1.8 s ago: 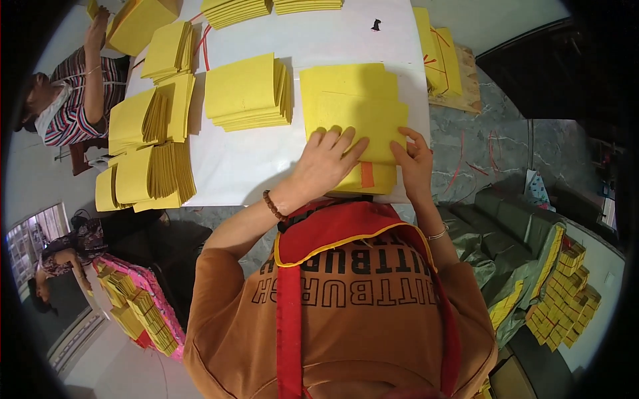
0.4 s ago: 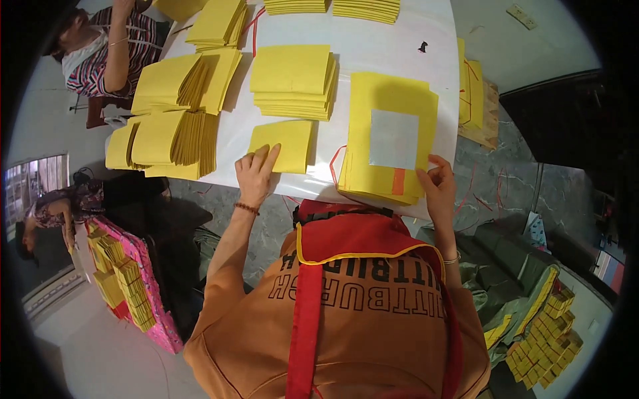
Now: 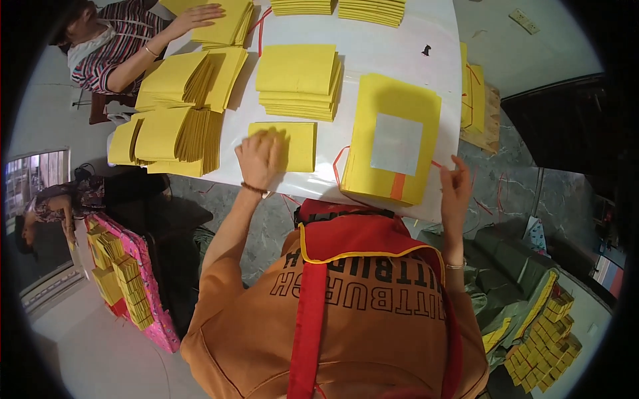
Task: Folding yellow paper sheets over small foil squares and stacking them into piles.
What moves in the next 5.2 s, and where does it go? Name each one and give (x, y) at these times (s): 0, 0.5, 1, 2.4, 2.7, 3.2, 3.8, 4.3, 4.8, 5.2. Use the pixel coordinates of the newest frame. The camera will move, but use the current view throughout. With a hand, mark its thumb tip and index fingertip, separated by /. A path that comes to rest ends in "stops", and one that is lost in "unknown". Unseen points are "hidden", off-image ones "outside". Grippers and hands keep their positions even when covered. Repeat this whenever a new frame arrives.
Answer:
stack of folded yellow papers: (298, 80) (306, 84) (310, 85) outside (348, 1) (337, 5) (333, 7) (326, 13) (299, 41) (302, 60)
left hand: (280, 146)/(275, 132) (290, 80)/(287, 84) (291, 83)/(294, 88) outside outside outside outside outside/(276, 0) (265, 153)/(264, 143) (253, 237)/(258, 229)
right hand: (440, 171)/(449, 157) (315, 80)/(338, 70) (323, 95)/(343, 80) (382, 8)/(359, 6) (386, 15)/(361, 11) (374, 17)/(348, 12) (366, 18)/(343, 15) (360, 22)/(339, 20) (323, 33)/(316, 37) (320, 50)/(317, 58)

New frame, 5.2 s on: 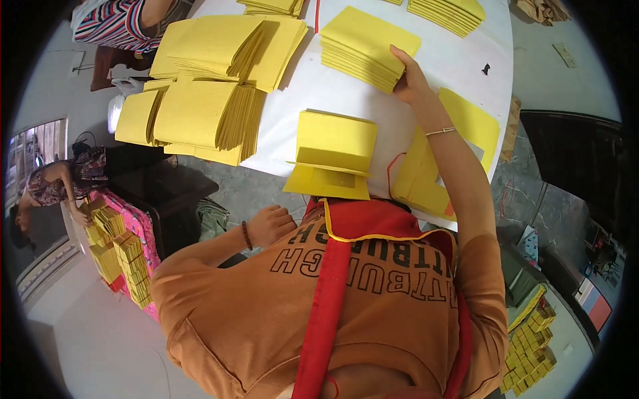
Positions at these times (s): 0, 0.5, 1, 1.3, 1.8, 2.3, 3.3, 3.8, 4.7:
folded yellow paper packet: (332, 158) (338, 137) (351, 78) (357, 55) (358, 40) hidden hidden hidden hidden
stack of folded yellow papers: (367, 48) (370, 50) (363, 54) (356, 74) (356, 47) (395, 51) outside (415, 1) outside
left hand: (289, 230)/(295, 222) (325, 168)/(347, 152) (303, 91)/(328, 72) (348, 73)/(366, 57) (343, 44)/(320, 13) (370, 72)/(363, 32) outside outside outside
right hand: (392, 45)/(381, 49) (394, 47)/(381, 51) (386, 54)/(377, 57) (380, 58)/(369, 65) (385, 47)/(379, 44) (413, 71)/(419, 32) (420, 20)/(409, 21) outside (477, 124)/(485, 112)

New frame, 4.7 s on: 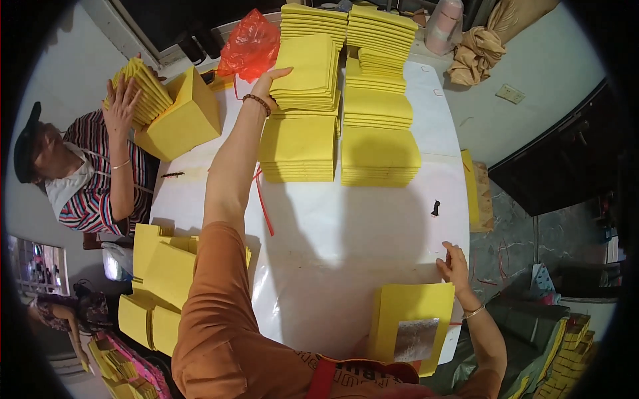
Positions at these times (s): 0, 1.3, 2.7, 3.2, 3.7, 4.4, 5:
stack of folded yellow papers: (305, 72) (306, 82) (306, 81) (309, 96) hidden hidden hidden
left hand: (290, 69)/(298, 71) (296, 71)/(279, 60) (311, 70)/(301, 53) (347, 156)/(355, 151) (356, 303)/(356, 284) (384, 262)/(392, 253) (364, 315)/(371, 289)
right hand: (438, 261)/(444, 245) (437, 260)/(446, 246) (435, 256)/(444, 243) (456, 256)/(453, 248) (453, 289)/(437, 279) (460, 261)/(440, 253) (449, 309)/(443, 286)

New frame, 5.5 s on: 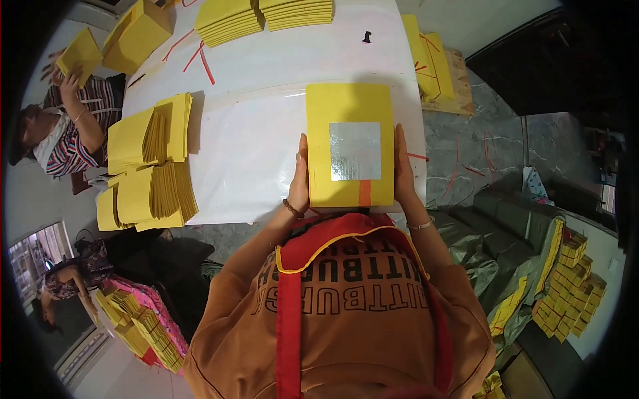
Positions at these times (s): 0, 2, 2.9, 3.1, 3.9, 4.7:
left hand: (298, 154)/(309, 134) (341, 207)/(352, 181) (339, 204)/(347, 175) (335, 202)/(345, 186) (336, 176)/(338, 174) (337, 175)/(335, 175)
right hand: (400, 146)/(395, 126) (379, 175)/(376, 160) (367, 202)/(364, 185) (369, 202)/(367, 184) (381, 190)/(382, 163) (387, 178)/(384, 162)

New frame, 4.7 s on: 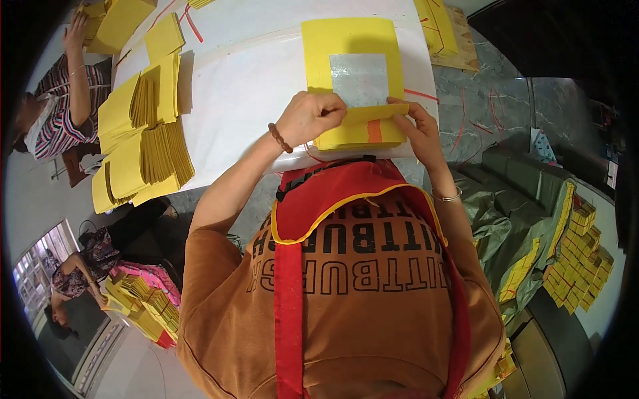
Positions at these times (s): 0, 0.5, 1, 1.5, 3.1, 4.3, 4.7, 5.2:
yellow paper packet with foil square: (356, 82) (358, 86) (358, 96) (355, 92) (352, 88) (247, 76) stops
left hand: (342, 113)/(339, 114) (317, 114)/(333, 104) (314, 101)/(308, 109) (316, 90)/(312, 97) (362, 115)/(376, 88) (262, 87)/(257, 69) (270, 78)/(258, 63) (277, 75)/(266, 54)
right hand: (397, 116)/(392, 101) (394, 119)/(395, 94) (391, 120)/(387, 110) (389, 107)/(391, 90) (392, 120)/(393, 92) (399, 103)/(398, 88) (401, 103)/(402, 84) (408, 99)/(411, 78)

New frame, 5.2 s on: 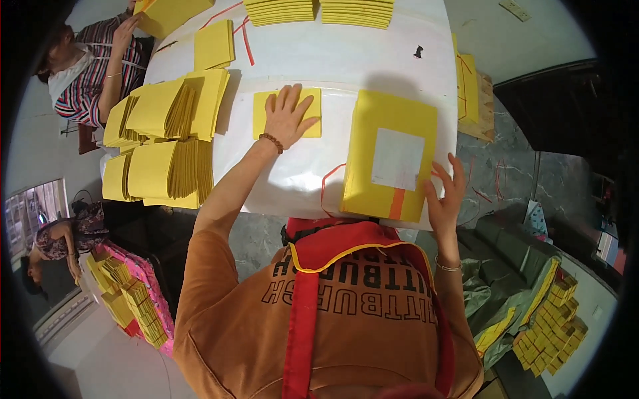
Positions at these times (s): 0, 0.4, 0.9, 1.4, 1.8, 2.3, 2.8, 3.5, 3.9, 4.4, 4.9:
yellow paper packet with foil square: (395, 157) (395, 157) (393, 156) (394, 160) (394, 158) (394, 156) (393, 157) (394, 155) (390, 182) (386, 162) (389, 162)
left hand: (317, 122)/(312, 98) (345, 130)/(350, 113) (358, 165)/(343, 136) (366, 194)/(372, 167) (372, 210)/(383, 193) (376, 189)/(376, 186) (376, 187)/(376, 186) (357, 180)/(372, 167) (354, 201)/(365, 193) (359, 164)/(357, 148) (363, 157)/(363, 123)
right hand: (431, 182)/(439, 165) (492, 171)/(513, 159) (433, 169)/(441, 143) (429, 180)/(428, 160) (424, 179)/(414, 170) (436, 176)/(418, 165) (438, 177)/(417, 166) (415, 188)/(417, 169) (410, 213)/(408, 204) (415, 179)/(415, 168) (414, 177)/(415, 166)

